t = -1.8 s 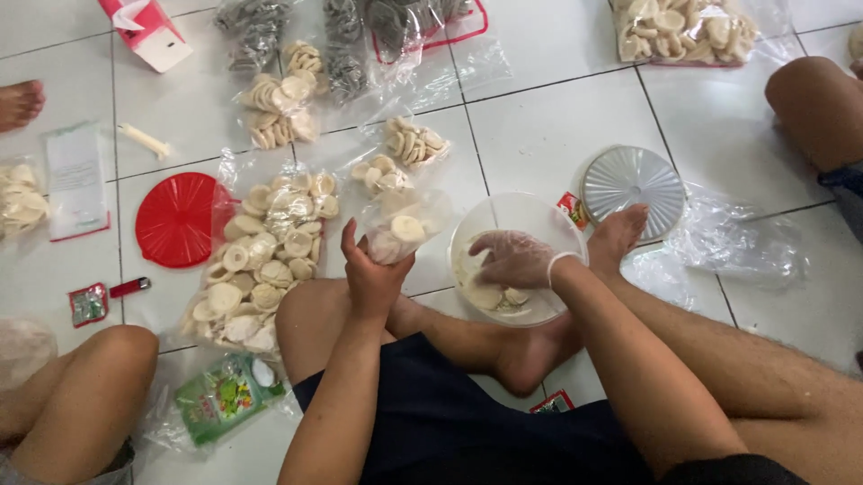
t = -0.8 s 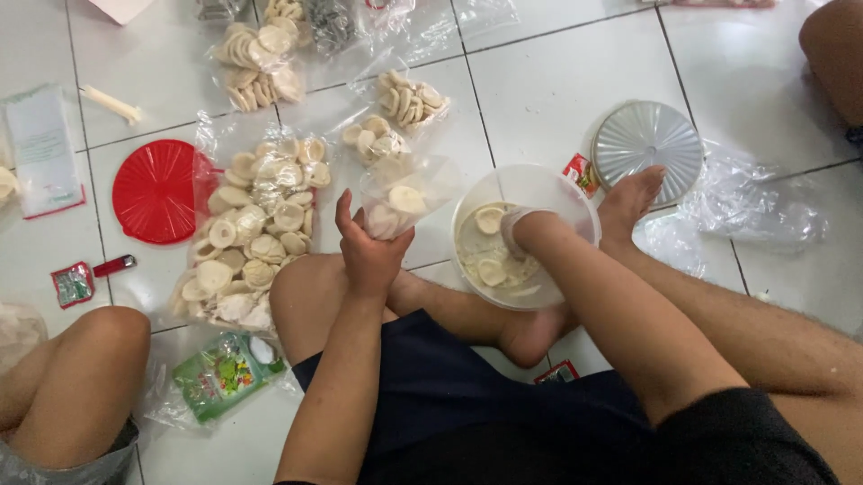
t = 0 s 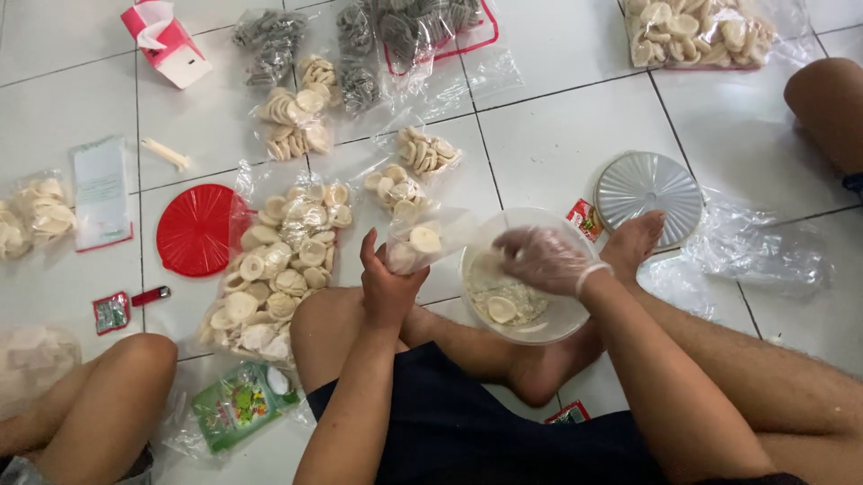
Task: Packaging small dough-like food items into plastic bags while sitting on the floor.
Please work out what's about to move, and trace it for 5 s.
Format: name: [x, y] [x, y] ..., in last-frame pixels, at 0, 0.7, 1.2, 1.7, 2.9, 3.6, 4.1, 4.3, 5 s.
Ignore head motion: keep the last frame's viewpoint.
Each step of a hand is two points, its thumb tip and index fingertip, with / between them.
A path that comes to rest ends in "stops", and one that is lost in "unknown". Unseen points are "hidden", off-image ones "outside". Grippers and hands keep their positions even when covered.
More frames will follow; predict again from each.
small clear plastic bag of dough rounds: [419, 244] [430, 257] [433, 264] [407, 235] [407, 232] [408, 229] [423, 238] [427, 243] [426, 248]
cream dough round: [495, 257] [452, 256] hidden hidden hidden hidden hidden hidden hidden
cream dough round: hidden hidden hidden [490, 261] [499, 262] [512, 264] [483, 220] [449, 216] [429, 243]
left hand: [428, 264]/[373, 234] [435, 277]/[387, 237] [439, 282]/[388, 238] [424, 269]/[400, 245] [421, 269]/[380, 231] [423, 268]/[381, 232] [426, 272]/[388, 230] [427, 276]/[391, 231] [429, 282]/[395, 234]
right hand: [503, 265]/[493, 250] [470, 256]/[489, 188] [463, 240]/[460, 208] [503, 248]/[508, 244] [506, 265]/[513, 257] [499, 280]/[510, 257] [484, 218]/[491, 200] [450, 216]/[452, 180] [442, 209]/[442, 177]

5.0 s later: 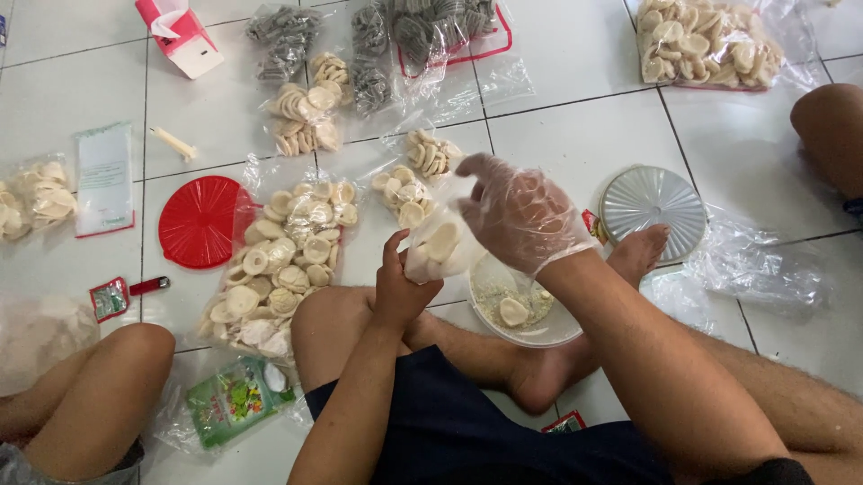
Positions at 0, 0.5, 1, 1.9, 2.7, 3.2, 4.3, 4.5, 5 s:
small clear plastic bag of dough rounds: [437, 248] [436, 238] [429, 229] [431, 232] [443, 242] [447, 240] [447, 263] [465, 287] [418, 298]
cream dough round: [512, 311] [512, 311] [512, 311] hidden [477, 224] [464, 243] hidden hidden hidden
left hand: [438, 282]/[407, 232] [436, 277]/[403, 231] [433, 268]/[396, 226] [432, 275]/[396, 230] [435, 280]/[406, 231] [439, 281]/[408, 234] [481, 316]/[409, 224] [480, 327]/[452, 254] [444, 333]/[394, 246]
right hand: [462, 208]/[463, 177] [482, 188]/[493, 167] [520, 284]/[504, 277] [513, 317]/[507, 303] [478, 224]/[477, 193] [480, 210]/[483, 166] [468, 237]/[434, 197] [466, 226]/[440, 177] [576, 246]/[580, 232]

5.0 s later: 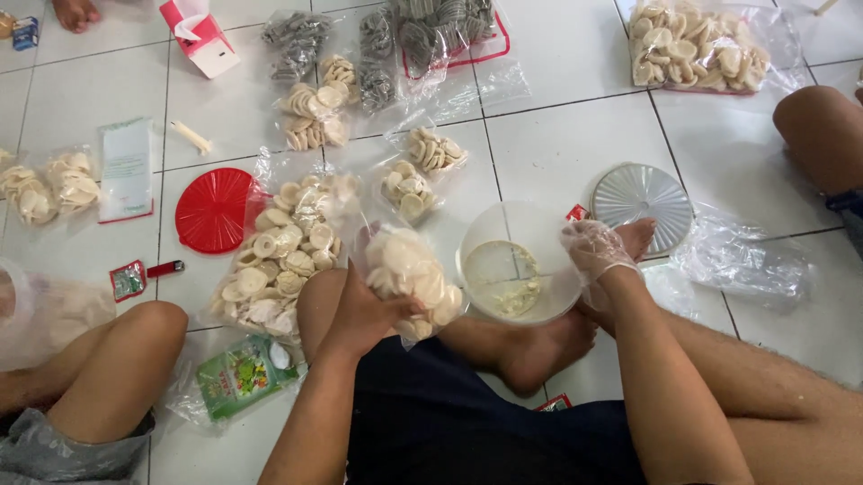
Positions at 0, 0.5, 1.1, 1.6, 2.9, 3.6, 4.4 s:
small clear plastic bag of dough rounds: [409, 276] [440, 277] [477, 268] [471, 258] [493, 268] [497, 288] [504, 332]
left hand: [433, 308]/[387, 228] [444, 301]/[423, 248] [476, 295]/[459, 242] [480, 296]/[457, 246] [499, 309]/[474, 261] [486, 313]/[473, 262] [481, 317]/[489, 286]
right hand: [565, 237]/[569, 225] [522, 246]/[537, 204] [486, 329]/[489, 245] [494, 291]/[497, 246] [501, 308]/[496, 276] [496, 339]/[509, 256] [539, 292]/[546, 283]

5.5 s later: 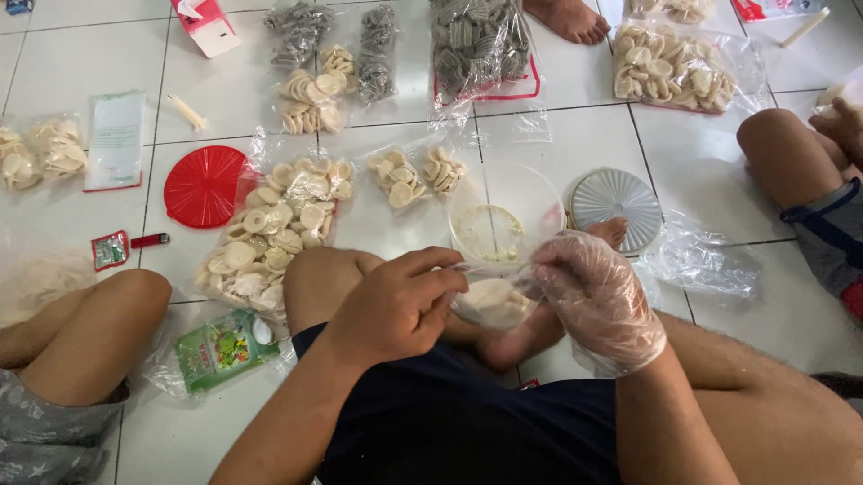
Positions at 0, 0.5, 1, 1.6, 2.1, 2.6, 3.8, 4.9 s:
small clear plastic bag of dough rounds: [492, 294] [480, 295] [470, 295] [459, 282] [471, 267] [466, 271] [466, 294] [477, 279]
left hand: [440, 297]/[473, 290] [438, 302]/[458, 288] [427, 291]/[439, 280] [428, 254]/[427, 260] [436, 255]/[428, 255] [432, 259]/[427, 213] [418, 271]/[429, 259] [443, 257]/[447, 240]
right hand: [532, 276]/[529, 258] [509, 323]/[497, 280] [517, 305]/[527, 287] [540, 277]/[532, 266] [518, 253]/[539, 245] [510, 263]/[514, 202] [527, 296]/[560, 257] [539, 270]/[536, 243]

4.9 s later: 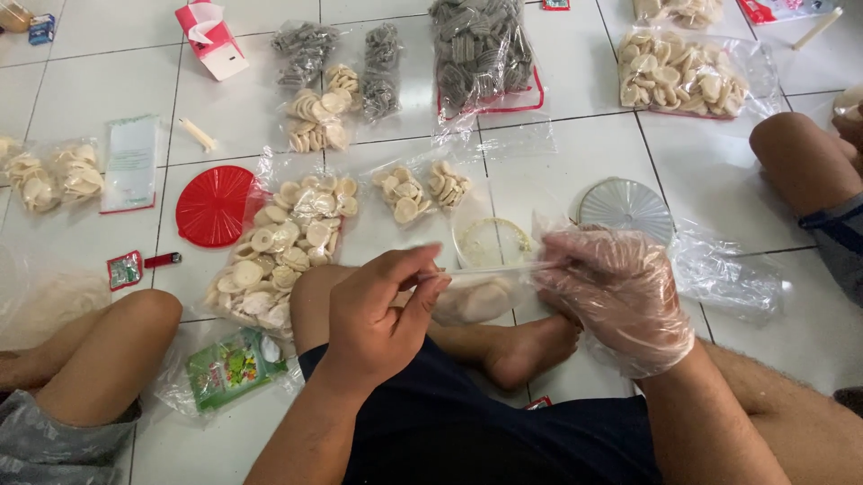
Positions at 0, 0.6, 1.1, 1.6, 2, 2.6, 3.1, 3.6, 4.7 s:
small clear plastic bag of dough rounds: [475, 296] [485, 320] [487, 323] [493, 296] [494, 313] [512, 325] [498, 309] [496, 334] [488, 322]
left hand: [440, 275]/[442, 258] [442, 290]/[457, 298] [440, 301]/[449, 301] [452, 298]/[453, 280] [447, 305]/[462, 298] [467, 329]/[473, 316] [444, 307]/[457, 305] [452, 321]/[458, 317] [444, 285]/[444, 290]
right hand: [540, 285]/[536, 259] [559, 288]/[547, 280] [566, 316]/[563, 306] [557, 310]/[577, 304] [558, 306]/[566, 298] [586, 325]/[577, 306] [554, 307]/[562, 286] [566, 317]/[574, 312] [548, 302]/[547, 294]

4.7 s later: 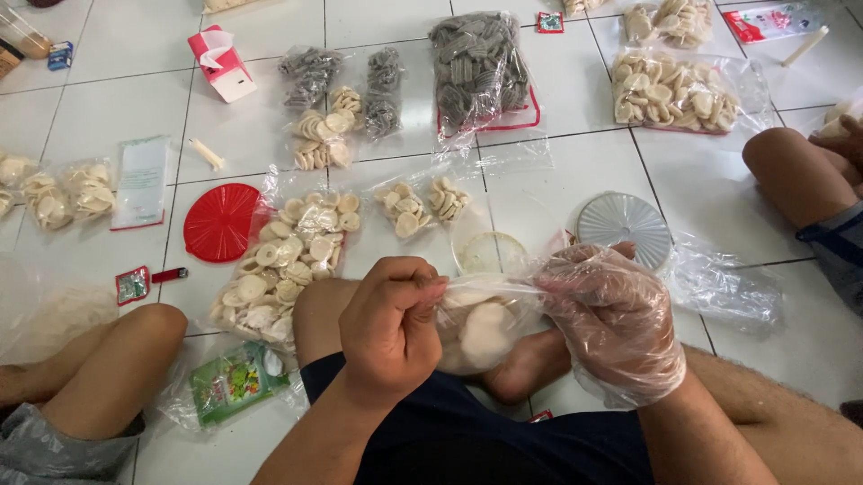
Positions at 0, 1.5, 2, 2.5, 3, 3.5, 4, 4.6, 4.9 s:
small clear plastic bag of dough rounds: [483, 323] [469, 334] [466, 345] [476, 339] [472, 341] [466, 343] [464, 343] [471, 334] [467, 333]
left hand: [439, 287]/[438, 291] [463, 312]/[456, 283] [460, 309]/[468, 295] [471, 327]/[466, 274] [454, 319]/[464, 287] [445, 313]/[454, 283] [427, 295]/[449, 296] [441, 305]/[455, 292] [434, 307]/[446, 288]
right hand: [542, 304]/[540, 296] [545, 300]/[507, 307] [525, 311]/[513, 295] [528, 305]/[520, 283] [524, 318]/[518, 280] [530, 321]/[518, 279] [541, 293]/[537, 286] [534, 307]/[536, 295] [542, 356]/[525, 265]

